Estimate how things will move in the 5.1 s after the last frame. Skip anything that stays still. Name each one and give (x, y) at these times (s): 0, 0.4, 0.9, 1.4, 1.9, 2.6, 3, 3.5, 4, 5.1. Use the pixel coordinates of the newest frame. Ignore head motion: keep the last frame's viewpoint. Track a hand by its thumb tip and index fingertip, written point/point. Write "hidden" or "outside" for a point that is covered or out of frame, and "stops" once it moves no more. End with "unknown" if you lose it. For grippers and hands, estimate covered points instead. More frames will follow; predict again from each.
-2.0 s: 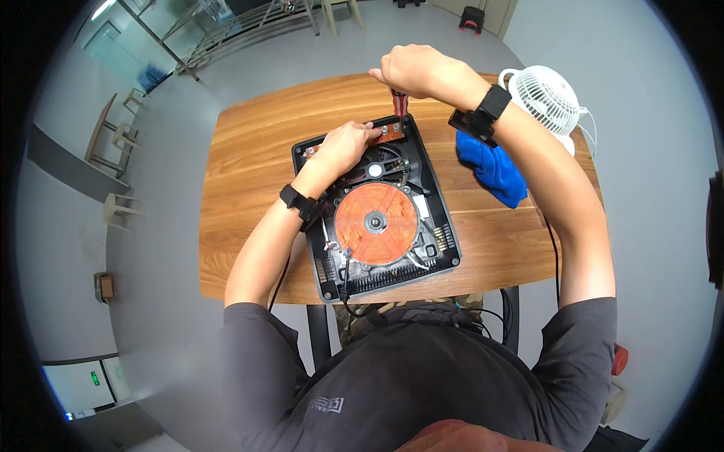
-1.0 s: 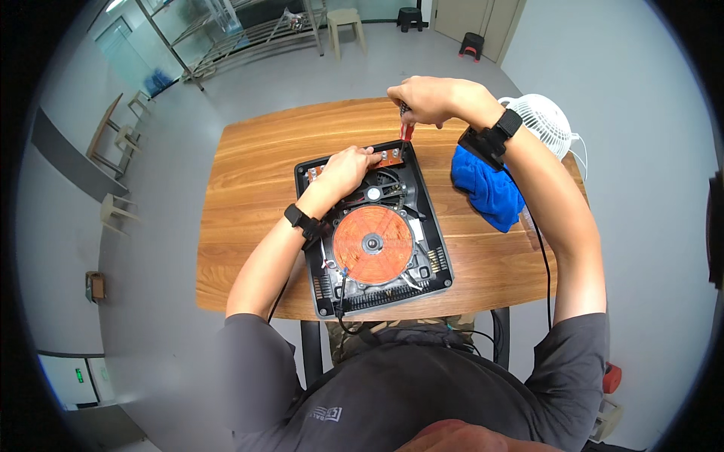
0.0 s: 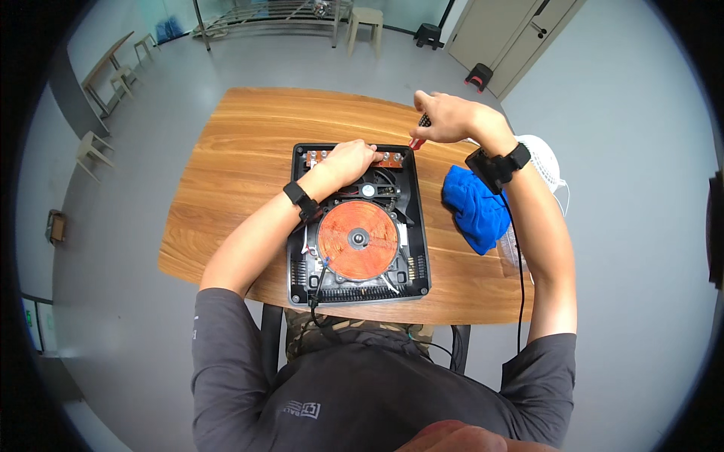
red and black screwdriver: (420, 138) (420, 136) (423, 140) (417, 137) (418, 139) (418, 141) (415, 142) (423, 143) (416, 145) (411, 150)
left hand: (371, 160)/(377, 158) (371, 160)/(377, 157) (371, 160)/(377, 157) (374, 157)/(378, 156) (376, 154)/(377, 156) (376, 155)/(378, 158) (365, 164)/(377, 156) (260, 185)/(263, 176) (262, 189)/(261, 181) (266, 186)/(265, 184)
right hand: (412, 125)/(425, 112) (409, 115)/(436, 116) (415, 121)/(440, 125) (415, 122)/(429, 117) (414, 128)/(427, 115) (413, 128)/(431, 128) (411, 121)/(435, 132) (419, 118)/(441, 129) (411, 118)/(429, 130) (417, 123)/(417, 135)

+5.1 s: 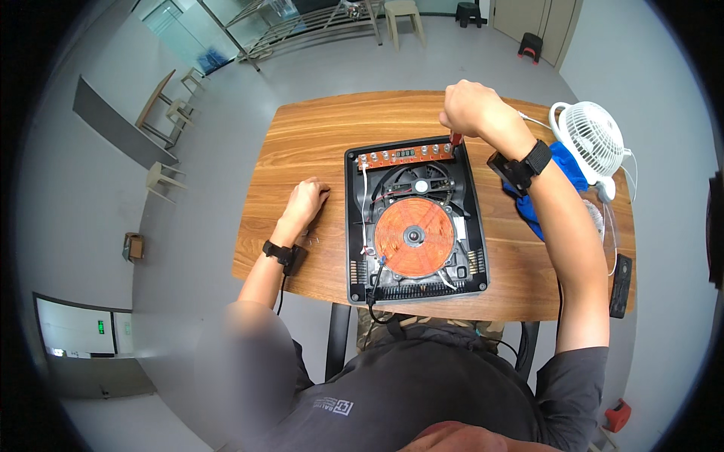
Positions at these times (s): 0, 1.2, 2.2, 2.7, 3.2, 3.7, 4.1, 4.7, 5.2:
red and black screwdriver: (456, 138) (414, 149) (407, 168) (417, 169) (450, 121) (462, 119) (462, 122) (460, 125) (452, 121)
small silver screw: hidden (377, 185) (388, 187) (398, 189) (432, 142) (448, 141) stops
left hand: (327, 192)/(326, 189) (373, 189)/(367, 184) (387, 189)/(381, 183) (399, 196)/(392, 184) (381, 174)/(387, 151) (382, 167)/(390, 154) (380, 170)/(391, 153) (378, 170)/(390, 154) (373, 170)/(387, 153)
right hand: (455, 110)/(460, 122) (411, 131)/(430, 123) (402, 156)/(424, 147) (413, 154)/(432, 144) (447, 110)/(464, 105) (461, 108)/(475, 105) (459, 110)/(475, 108) (453, 113)/(468, 110) (446, 107)/(454, 107)

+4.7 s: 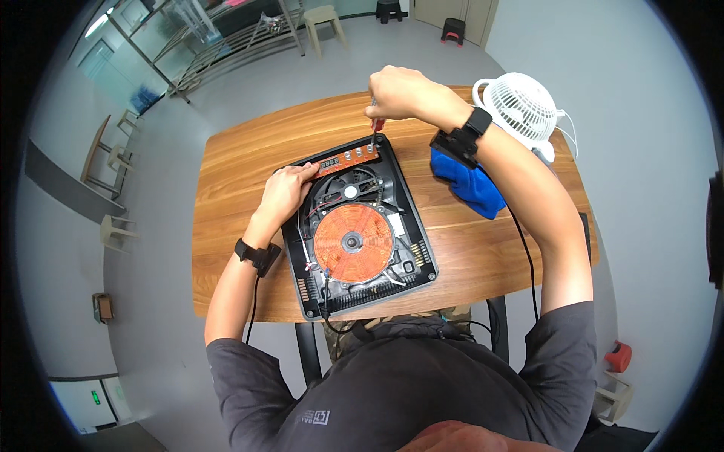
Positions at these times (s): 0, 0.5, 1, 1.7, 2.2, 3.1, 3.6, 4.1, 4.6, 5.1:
red and black screwdriver: (377, 123) (368, 121) (369, 123) (373, 113) (364, 124) (358, 132) (352, 136) (353, 138) (357, 136) (363, 130)
small silver screw: (372, 147) (373, 145) (374, 145) (372, 142) (354, 152) (347, 156) (344, 159) (346, 160) (348, 159) (349, 152)
left hand: (308, 185)/(316, 166) (303, 185)/(313, 166) (303, 183)/(313, 166) (307, 180)/(313, 165) (346, 158)/(344, 145) (341, 161)/(339, 159) (342, 164)/(340, 156) (343, 165)/(341, 157) (348, 165)/(345, 157) (346, 158)/(346, 151)
right hand: (367, 113)/(383, 107) (359, 109)/(368, 106) (362, 103)/(365, 109) (365, 97)/(378, 105) (351, 109)/(376, 111) (351, 115)/(369, 119) (347, 118)/(365, 116) (345, 121)/(364, 117) (344, 124)/(372, 114) (349, 120)/(381, 119)

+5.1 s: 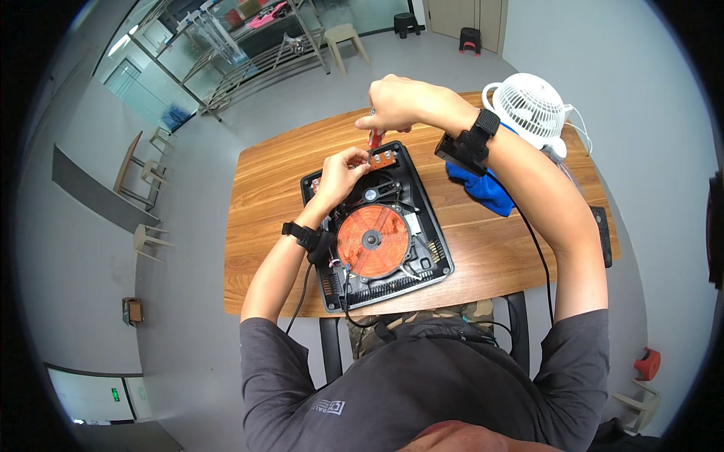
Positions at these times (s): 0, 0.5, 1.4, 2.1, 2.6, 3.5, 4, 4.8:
red and black screwdriver: (376, 137) (383, 116) (384, 118) (386, 120) (388, 123) (387, 127) stops
left hand: (367, 166)/(367, 159) (373, 152)/(372, 146) (372, 151)/(372, 140) (377, 154)/(377, 137) (386, 156)/(377, 144) (383, 156)/(379, 147) (382, 158)/(380, 143) (381, 158)/(378, 150)
right hand: (362, 128)/(391, 126) (372, 100)/(391, 112) (374, 101)/(396, 100) (377, 103)/(399, 101) (379, 107)/(401, 103) (379, 111)/(400, 106) (380, 111)/(399, 106) (376, 120)/(396, 112)

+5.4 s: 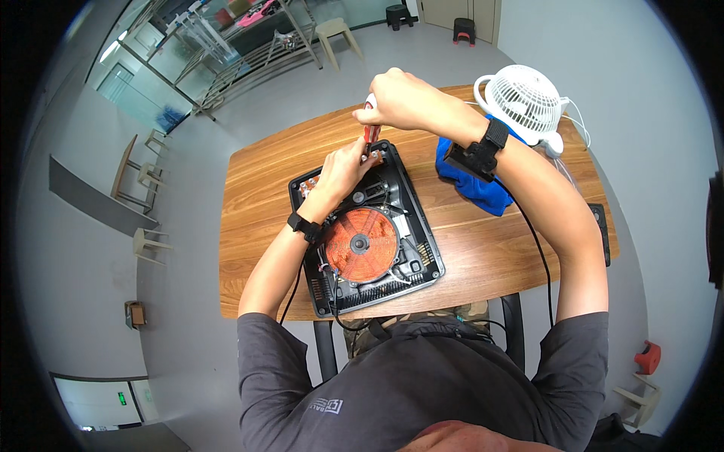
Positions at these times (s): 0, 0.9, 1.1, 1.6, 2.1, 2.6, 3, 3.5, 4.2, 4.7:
left hand: (375, 160)/(367, 147) (365, 172)/(370, 160) stops
right hand: (359, 115)/(381, 111) (365, 108)/(383, 107) (364, 108)/(382, 108) (362, 110)/(381, 110) (351, 109)/(373, 115) (332, 120)/(362, 125) (352, 111)/(349, 99) (366, 123)/(377, 115) (351, 122)/(365, 113) (352, 119)/(360, 113)

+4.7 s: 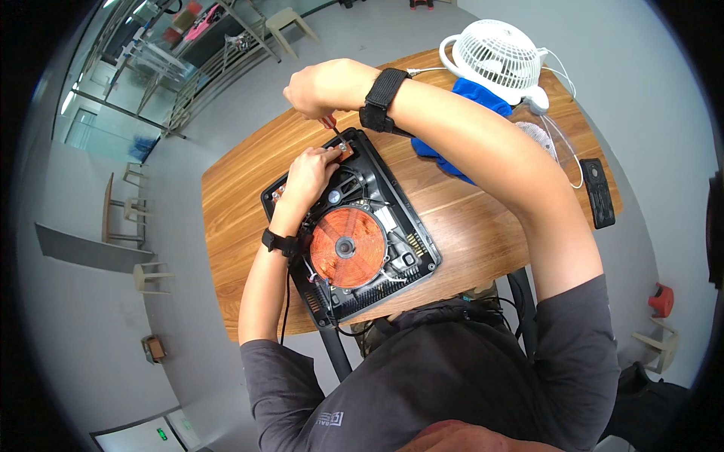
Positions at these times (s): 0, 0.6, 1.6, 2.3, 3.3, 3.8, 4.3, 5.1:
right hand: (309, 113)/(318, 104) (314, 110)/(307, 106) (312, 114)/(299, 103) (319, 109)/(314, 106) (331, 105)/(322, 84) (324, 108)/(326, 106) (292, 122)/(304, 109) (325, 99)/(327, 92)

